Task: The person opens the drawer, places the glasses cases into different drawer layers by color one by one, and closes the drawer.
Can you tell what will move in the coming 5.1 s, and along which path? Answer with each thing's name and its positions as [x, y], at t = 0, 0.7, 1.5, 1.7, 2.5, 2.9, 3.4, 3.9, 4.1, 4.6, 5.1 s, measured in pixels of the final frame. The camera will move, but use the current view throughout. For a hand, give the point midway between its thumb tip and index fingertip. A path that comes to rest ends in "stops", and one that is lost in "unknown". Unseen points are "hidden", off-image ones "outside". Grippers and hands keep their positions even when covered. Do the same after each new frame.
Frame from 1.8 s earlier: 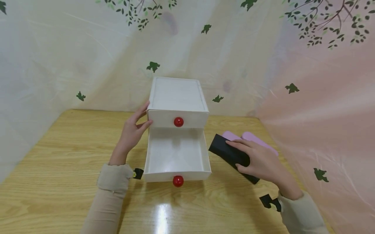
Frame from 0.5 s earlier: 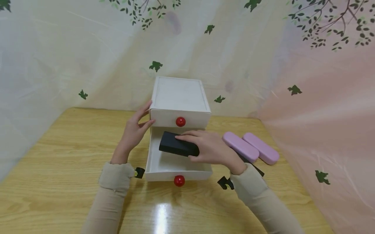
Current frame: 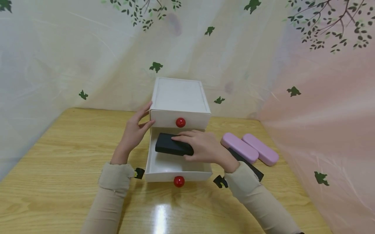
black glasses case: [179, 146] [177, 150] [177, 145] [177, 143] [176, 139] stops
right hand: [179, 148] [176, 151] [176, 147] [176, 145] [177, 140] [177, 139] [180, 140] [187, 142] [191, 142] [207, 141] [220, 148]

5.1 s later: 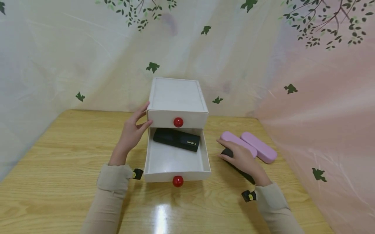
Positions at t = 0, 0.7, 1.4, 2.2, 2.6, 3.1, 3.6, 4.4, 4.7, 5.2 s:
black glasses case: [238, 166] [239, 165] [238, 167] [237, 168] [238, 160] [235, 151] [226, 144] [205, 147] [196, 146] [179, 147]
right hand: [218, 148] [232, 154] [234, 161] [234, 164] [235, 157] [231, 148] [224, 143] [203, 147] [193, 148] [177, 149]

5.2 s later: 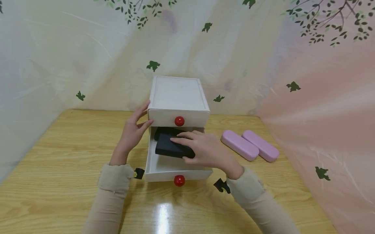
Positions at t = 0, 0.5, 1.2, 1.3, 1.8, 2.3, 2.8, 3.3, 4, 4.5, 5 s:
black glasses case: [180, 147] [178, 153] stops
right hand: [178, 149] [174, 154] [173, 157] [173, 156] [173, 155] [174, 154] [179, 153] [181, 163] [188, 175] [188, 182] [184, 185]

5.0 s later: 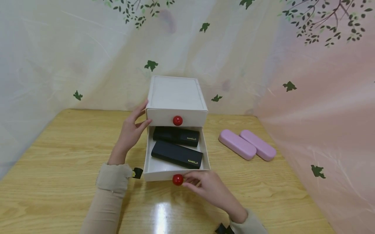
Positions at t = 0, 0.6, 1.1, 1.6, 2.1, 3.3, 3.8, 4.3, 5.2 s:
white drawer with red knob: [177, 175] [177, 175] [177, 175] [176, 171] [176, 166] [175, 152] [175, 145] [175, 141] [175, 135]
right hand: [182, 184] [179, 183] [178, 182] [178, 176] [177, 170] [176, 157] [176, 150] [176, 145] [176, 138]

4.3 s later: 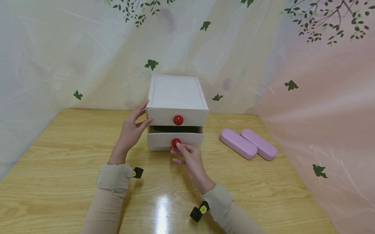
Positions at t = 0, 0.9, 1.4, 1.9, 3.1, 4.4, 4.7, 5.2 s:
white drawer with red knob: [176, 140] [176, 134] stops
right hand: [176, 144] [176, 137] [176, 136] [177, 137] [177, 146] [175, 149] [175, 151] [175, 155]

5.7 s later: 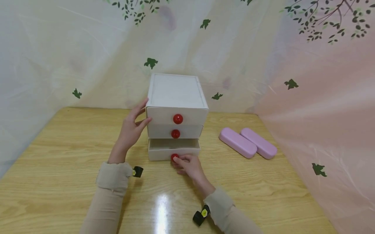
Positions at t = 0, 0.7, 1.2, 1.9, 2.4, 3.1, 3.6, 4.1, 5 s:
white drawer with red knob: [174, 154] [175, 160] [175, 165] [176, 172] [176, 175] [176, 178] stops
right hand: [175, 159] [176, 164] [176, 169] [177, 176] [177, 180] [177, 183] [178, 185] [184, 185] [207, 179]

